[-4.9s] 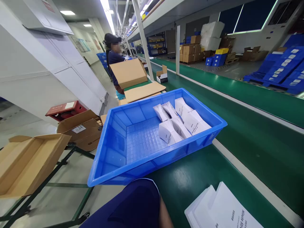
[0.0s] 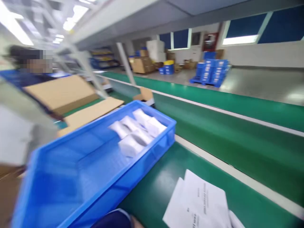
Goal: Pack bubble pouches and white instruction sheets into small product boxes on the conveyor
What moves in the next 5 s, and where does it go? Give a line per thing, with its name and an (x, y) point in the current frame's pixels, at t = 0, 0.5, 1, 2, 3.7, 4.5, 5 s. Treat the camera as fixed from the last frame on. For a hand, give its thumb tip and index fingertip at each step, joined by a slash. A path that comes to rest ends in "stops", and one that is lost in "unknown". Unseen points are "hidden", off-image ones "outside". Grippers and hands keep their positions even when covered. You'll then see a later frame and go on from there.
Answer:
white instruction sheet: (205, 203) (205, 203) (205, 203) (216, 207) (183, 165) (181, 167) (183, 157)
bubble pouch: hidden hidden outside outside hidden (193, 121) (204, 131)

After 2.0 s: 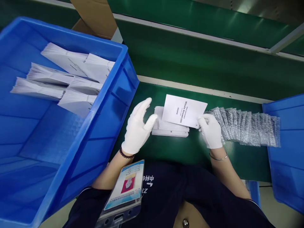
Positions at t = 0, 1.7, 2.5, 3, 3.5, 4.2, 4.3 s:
white instruction sheet: (184, 111) (155, 94) (154, 98) (152, 86) (185, 56) (196, 59) (196, 59)
bubble pouch: (214, 123) hidden (154, 48) (167, 55) (167, 55) hidden hidden
left hand: (159, 116)/(151, 99) (143, 105)/(144, 102) (138, 101)/(129, 92) (145, 94)/(137, 84) (143, 94)/(139, 86) (145, 95)/(145, 87) (146, 96)/(145, 87)

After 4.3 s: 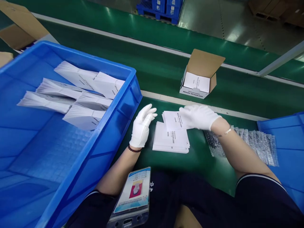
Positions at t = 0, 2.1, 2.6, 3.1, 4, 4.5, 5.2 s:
white instruction sheet: (177, 120) (139, 101) (118, 98) (133, 103) (153, 109) (156, 111) (151, 98)
bubble pouch: (213, 143) hidden hidden (219, 131) (200, 108) (138, 55) (154, 75)
left hand: (152, 113)/(151, 105) (135, 109)/(130, 95) (119, 105)/(109, 92) unknown

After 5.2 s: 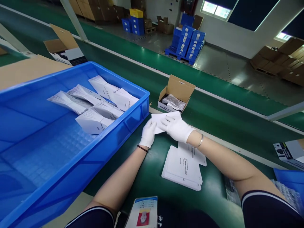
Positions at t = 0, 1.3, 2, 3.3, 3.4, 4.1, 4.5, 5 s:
white instruction sheet: (166, 122) (279, 147) stops
white instruction sheet: (192, 153) (192, 153) (193, 151) (163, 126) (161, 125) (164, 126) stops
bubble pouch: hidden (231, 178) (231, 178) (226, 179) (225, 175) (212, 174) stops
left hand: (157, 121)/(157, 117) (167, 134)/(170, 128) (167, 143)/(172, 133) unknown
right hand: (165, 129)/(159, 122) (204, 169)/(199, 159) (203, 171)/(200, 157) (226, 184)/(229, 184) (224, 181)/(227, 181) (211, 169)/(212, 169) (210, 171)/(212, 166) (211, 172)/(210, 171)

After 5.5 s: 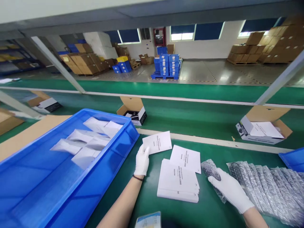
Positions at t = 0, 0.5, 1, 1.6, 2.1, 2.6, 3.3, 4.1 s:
white instruction sheet: (157, 142) (162, 141) (167, 144) (160, 137) (164, 112) (177, 118) stops
white instruction sheet: (186, 158) (186, 158) (186, 158) (186, 158) (186, 158) (186, 158) (168, 151) (158, 143)
bubble pouch: (213, 178) (212, 160) (146, 110) (148, 117) hidden hidden hidden hidden
bubble pouch: hidden hidden hidden hidden hidden (235, 181) (235, 181) (219, 165)
left hand: (148, 146)/(147, 142) (147, 145)/(146, 138) (146, 144)/(149, 140) (144, 142)/(143, 136) (147, 141)/(149, 137) (150, 142)/(152, 137) (162, 153)/(159, 142) (152, 145)/(151, 141)
right hand: (212, 176)/(213, 176) (213, 156)/(215, 150) (149, 106)/(147, 105) (153, 120)/(152, 118) (162, 117)/(159, 114) (200, 171)/(182, 152) (194, 164)/(190, 158) (218, 171)/(221, 163)

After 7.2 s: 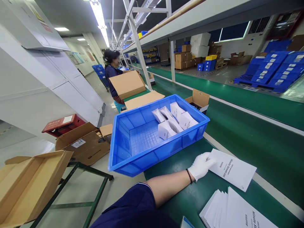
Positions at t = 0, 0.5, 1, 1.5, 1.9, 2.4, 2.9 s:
white instruction sheet: (231, 169) (231, 169) (230, 169) (223, 163) (230, 168) (226, 162) hidden
bubble pouch: hidden hidden outside outside (229, 127) (222, 125) hidden
left hand: (215, 161)/(216, 159) (215, 161)/(215, 160) (214, 160)/(215, 159) (214, 160)/(215, 158) (216, 159)/(216, 152) (213, 157)/(212, 146) (207, 147)/(206, 143)

